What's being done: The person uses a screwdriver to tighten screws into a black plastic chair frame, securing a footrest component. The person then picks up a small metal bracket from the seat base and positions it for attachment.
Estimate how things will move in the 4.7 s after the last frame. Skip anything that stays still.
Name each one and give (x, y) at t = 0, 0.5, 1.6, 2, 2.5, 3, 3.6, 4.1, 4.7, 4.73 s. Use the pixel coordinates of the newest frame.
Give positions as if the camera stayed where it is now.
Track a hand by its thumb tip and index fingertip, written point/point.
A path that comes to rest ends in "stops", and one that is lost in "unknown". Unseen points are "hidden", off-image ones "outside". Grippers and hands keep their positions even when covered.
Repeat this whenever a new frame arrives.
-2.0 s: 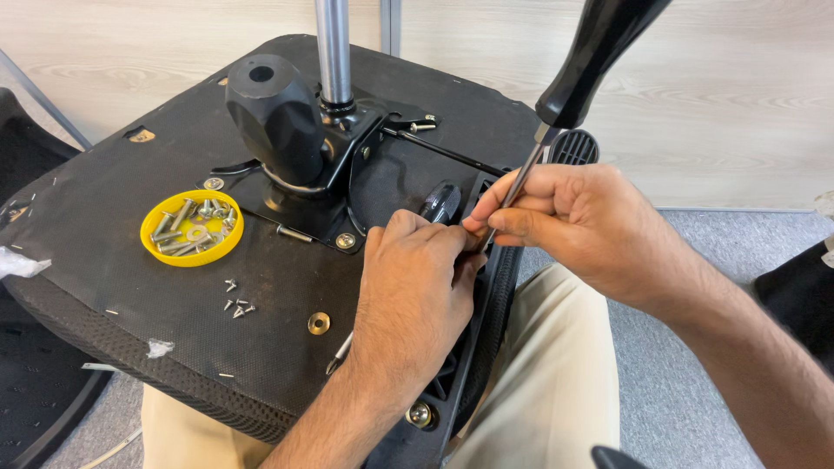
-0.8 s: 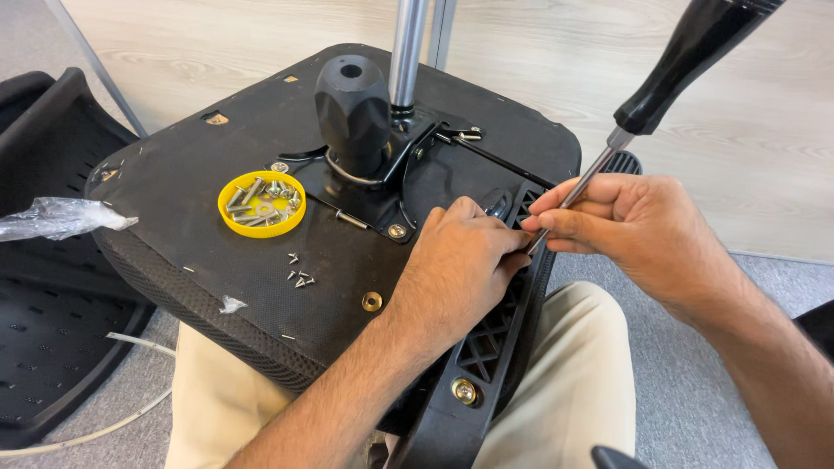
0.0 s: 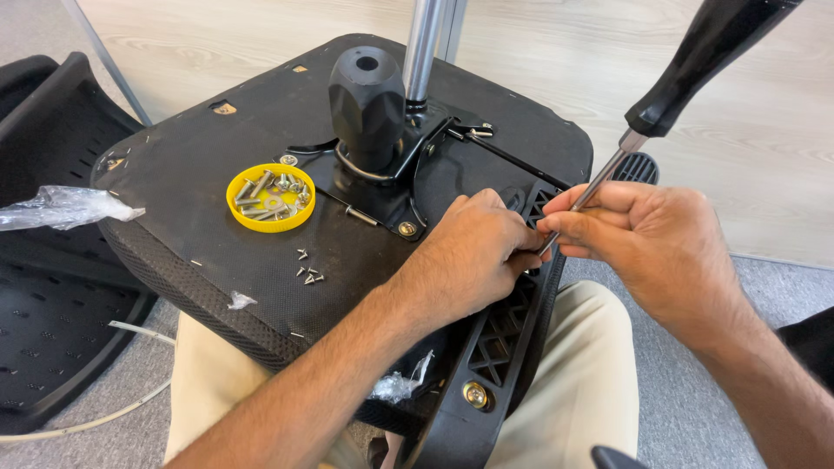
black-handled screwdriver: (645, 122) (662, 125) outside (723, 112) (684, 90) (666, 92) (663, 96) (675, 97) (664, 95) (663, 96)
black office chair: (347, 211) (347, 211) (356, 210) (366, 211) stops
left hand: (540, 263)/(537, 256) (546, 269)/(541, 260) (502, 389)/(486, 262) (562, 238)/(558, 210) (586, 222)/(574, 214) (587, 217)/(573, 217) (584, 223)/(568, 220) stops
right hand: (567, 221)/(559, 217) (567, 218)/(562, 215) (678, 124)/(658, 127) (621, 189)/(610, 194) (611, 183)/(598, 170) (612, 195)/(592, 179) (605, 200)/(589, 191) stops

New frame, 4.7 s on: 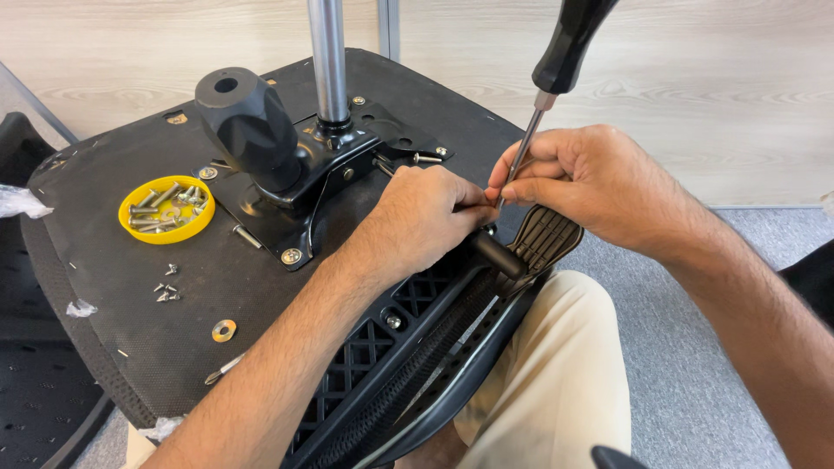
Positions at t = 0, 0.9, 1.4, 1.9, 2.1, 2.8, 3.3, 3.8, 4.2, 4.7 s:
black-handled screwdriver: (553, 78) (547, 74) (548, 88) (545, 85) (536, 85) (549, 79) (541, 78) (539, 73) (545, 78) (559, 83)
left hand: (497, 213)/(488, 213) (502, 211)/(492, 205) (507, 211)/(497, 213) (508, 210)/(499, 205) (508, 208)/(503, 205) stops
right hand: (511, 190)/(501, 184) (513, 172)/(500, 159) (493, 182)/(519, 176) (515, 174)/(512, 164) (507, 177)/(519, 172) (511, 166)/(502, 156) (507, 167)/(502, 161) (510, 165)/(503, 154) (517, 173)/(505, 165) (509, 177)/(526, 170)

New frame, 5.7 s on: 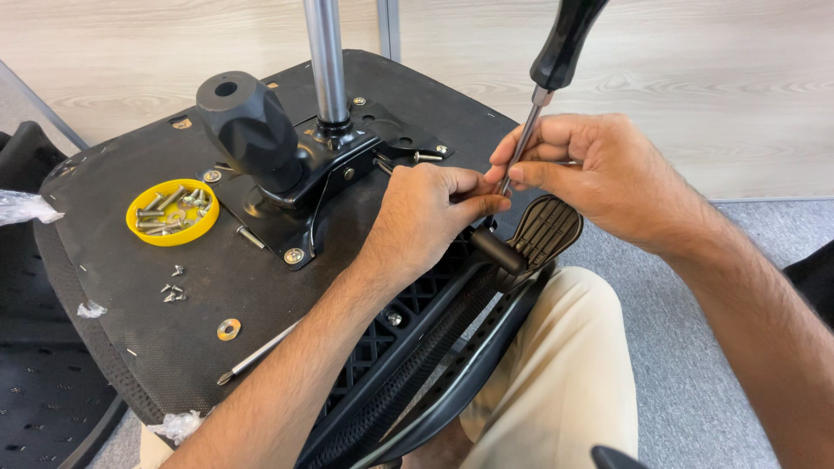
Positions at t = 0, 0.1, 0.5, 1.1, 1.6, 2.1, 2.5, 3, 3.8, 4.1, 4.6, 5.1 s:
right hand: (520, 170)/(503, 161) (520, 170)/(504, 159) (516, 170)/(505, 168) (509, 182)/(529, 181) (521, 174)/(513, 169) (513, 176)/(516, 168) (528, 170)/(508, 161) (513, 168)/(505, 167) (529, 175)/(508, 163) (524, 172)/(506, 169) (519, 169)/(502, 166) (516, 173)/(502, 175)

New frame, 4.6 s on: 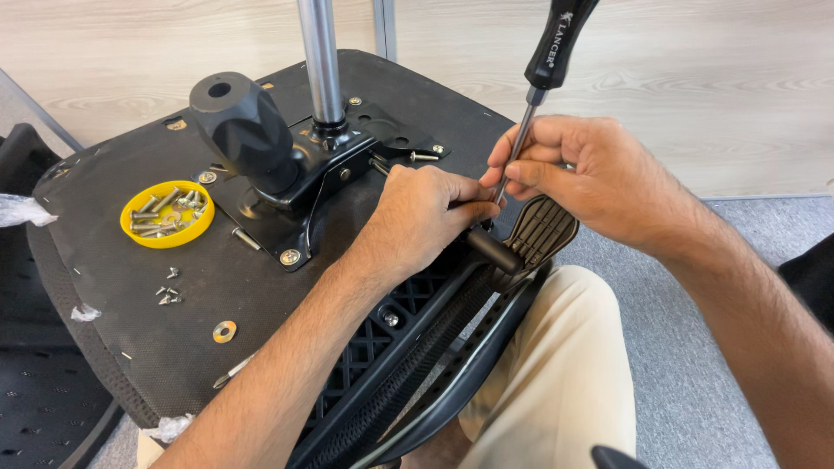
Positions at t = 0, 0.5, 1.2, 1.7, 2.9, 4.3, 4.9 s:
right hand: (517, 169)/(500, 166) (514, 172)/(501, 174) (509, 175)/(496, 159) (501, 173)/(519, 172) (512, 172)/(503, 163) (509, 172)/(517, 167) (520, 172)/(507, 164)

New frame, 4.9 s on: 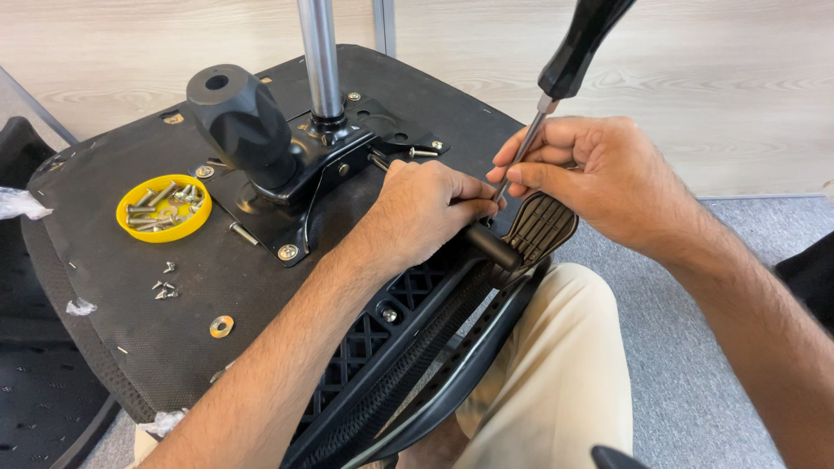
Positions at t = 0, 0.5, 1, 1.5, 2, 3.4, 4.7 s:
black-handled screwdriver: (558, 83) (540, 72) (557, 77) (560, 78) (551, 87) (542, 68) (546, 90)
right hand: (523, 171)/(510, 163) (511, 167)/(508, 167) (512, 173)/(514, 160) (517, 170)/(514, 163) (505, 174)/(517, 175) (510, 157)/(497, 137) (518, 156)/(508, 159)

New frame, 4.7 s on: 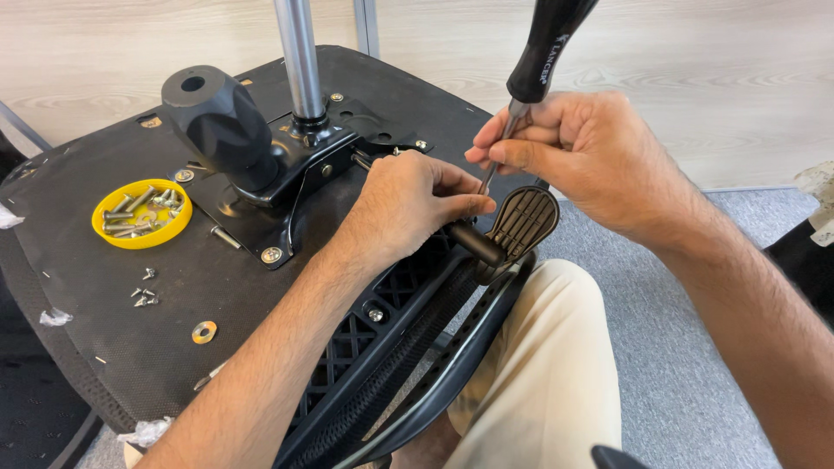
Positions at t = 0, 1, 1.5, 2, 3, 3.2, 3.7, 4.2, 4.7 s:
black-handled screwdriver: (526, 89) (530, 83) (516, 85) (517, 74) (518, 68) (518, 69) (525, 71) (518, 69) (516, 71)
right hand: (501, 153)/(491, 156) (532, 92)/(513, 63) (493, 104)/(496, 75) (519, 77)/(490, 47) (507, 99)/(510, 67) (499, 94)/(513, 54) (508, 92)/(498, 67) (510, 90)/(490, 67) (493, 94)/(502, 59)

